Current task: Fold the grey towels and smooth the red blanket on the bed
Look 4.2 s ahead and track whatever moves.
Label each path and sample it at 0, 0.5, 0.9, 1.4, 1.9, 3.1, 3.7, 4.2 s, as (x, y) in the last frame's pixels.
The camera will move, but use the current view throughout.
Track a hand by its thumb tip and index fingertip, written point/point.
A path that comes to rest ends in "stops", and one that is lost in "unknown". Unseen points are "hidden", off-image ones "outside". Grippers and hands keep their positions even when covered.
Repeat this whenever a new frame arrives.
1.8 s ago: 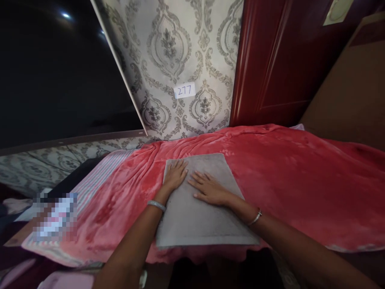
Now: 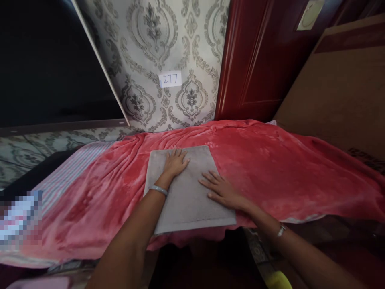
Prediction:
left hand: (188, 159)/(186, 152) (196, 175)/(194, 162) (209, 243)/(213, 213) (187, 212)/(186, 190) (179, 230)/(179, 208) (152, 232)/(165, 210) (151, 229)/(159, 212) (153, 203)/(155, 194)
right hand: (205, 196)/(198, 182) (216, 197)/(206, 182) (186, 176)/(182, 166) (187, 178)/(182, 168) (187, 178)/(182, 168) (226, 220)/(218, 203) (226, 218)/(216, 201) (225, 211)/(216, 196)

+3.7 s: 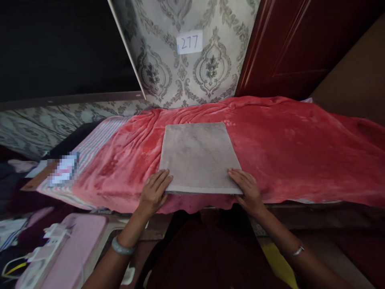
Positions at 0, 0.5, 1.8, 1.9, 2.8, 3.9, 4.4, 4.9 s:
grey folded towel: (199, 157) (198, 151) (199, 150) (199, 150) (197, 143) (203, 119) (211, 111) (202, 157)
left hand: (166, 188)/(173, 176) (169, 165)/(170, 158) (171, 161)/(174, 155) (171, 161)/(174, 155) (167, 158)/(169, 151) (172, 62)/(163, 63) outside unknown
right hand: (235, 188)/(227, 172) (236, 181)/(228, 167) (206, 185)/(207, 166) (207, 184)/(208, 164) (218, 159)/(205, 150) (228, 70)/(218, 60) outside (218, 127)/(212, 116)

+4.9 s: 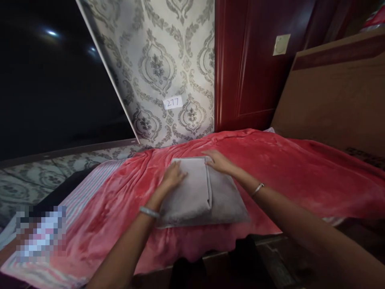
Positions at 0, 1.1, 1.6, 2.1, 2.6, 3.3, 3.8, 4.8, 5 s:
right hand: (206, 162)/(200, 153) (240, 208)/(235, 195) (212, 169)/(209, 166) (206, 161)/(205, 162) (208, 159)/(206, 160) stops

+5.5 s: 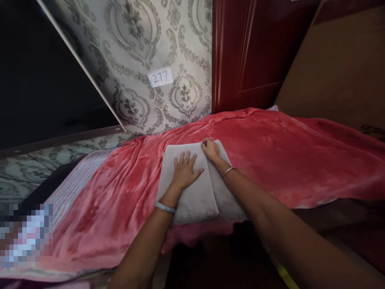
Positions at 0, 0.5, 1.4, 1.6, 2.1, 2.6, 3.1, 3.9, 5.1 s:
left hand: (203, 170)/(196, 156) (205, 167)/(198, 154) (205, 167)/(199, 154) (206, 167)/(199, 154) (205, 157)/(199, 148) (203, 152)/(200, 145) stops
right hand: (203, 145)/(202, 144) (203, 143)/(202, 142) (218, 212)/(213, 210) (220, 212)/(219, 218) (218, 214)/(219, 217) (221, 213)/(221, 217) (224, 218)/(220, 214) (226, 215)/(223, 218) (217, 218)/(197, 205)

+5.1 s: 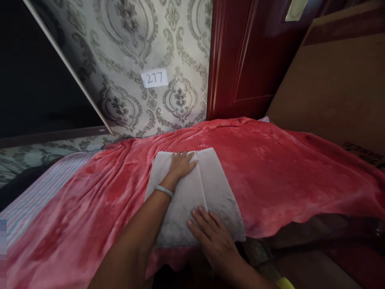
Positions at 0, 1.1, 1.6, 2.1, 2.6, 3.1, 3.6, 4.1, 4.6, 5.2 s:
left hand: (197, 161)/(194, 153) (178, 166)/(173, 157) (176, 167)/(174, 159) (194, 230)/(199, 205) (199, 232)/(204, 207) (202, 235)/(204, 208) (203, 234)/(204, 210) (195, 237)/(201, 214) (195, 236)/(200, 212) (199, 235)/(201, 211)
right hand: (208, 237)/(188, 223) (211, 238)/(186, 225) (210, 237)/(185, 223) (204, 200)/(194, 188) (188, 166)/(188, 156) (189, 167)/(189, 157) (180, 166)/(179, 156) (175, 170)/(174, 159) (179, 167)/(179, 157) (218, 243)/(204, 218)

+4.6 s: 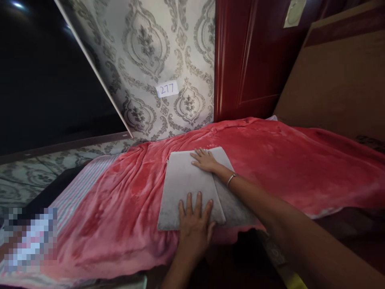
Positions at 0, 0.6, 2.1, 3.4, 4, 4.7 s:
left hand: (209, 223)/(213, 201) (213, 221)/(213, 201) (200, 224)/(209, 208) (171, 228)/(174, 208) (163, 212)/(158, 200) (158, 212)/(156, 202)
right hand: (192, 164)/(191, 156) (231, 229)/(216, 205) (228, 223)/(210, 208) (229, 225)/(210, 211) (190, 230)/(175, 210) (188, 218)/(172, 201)

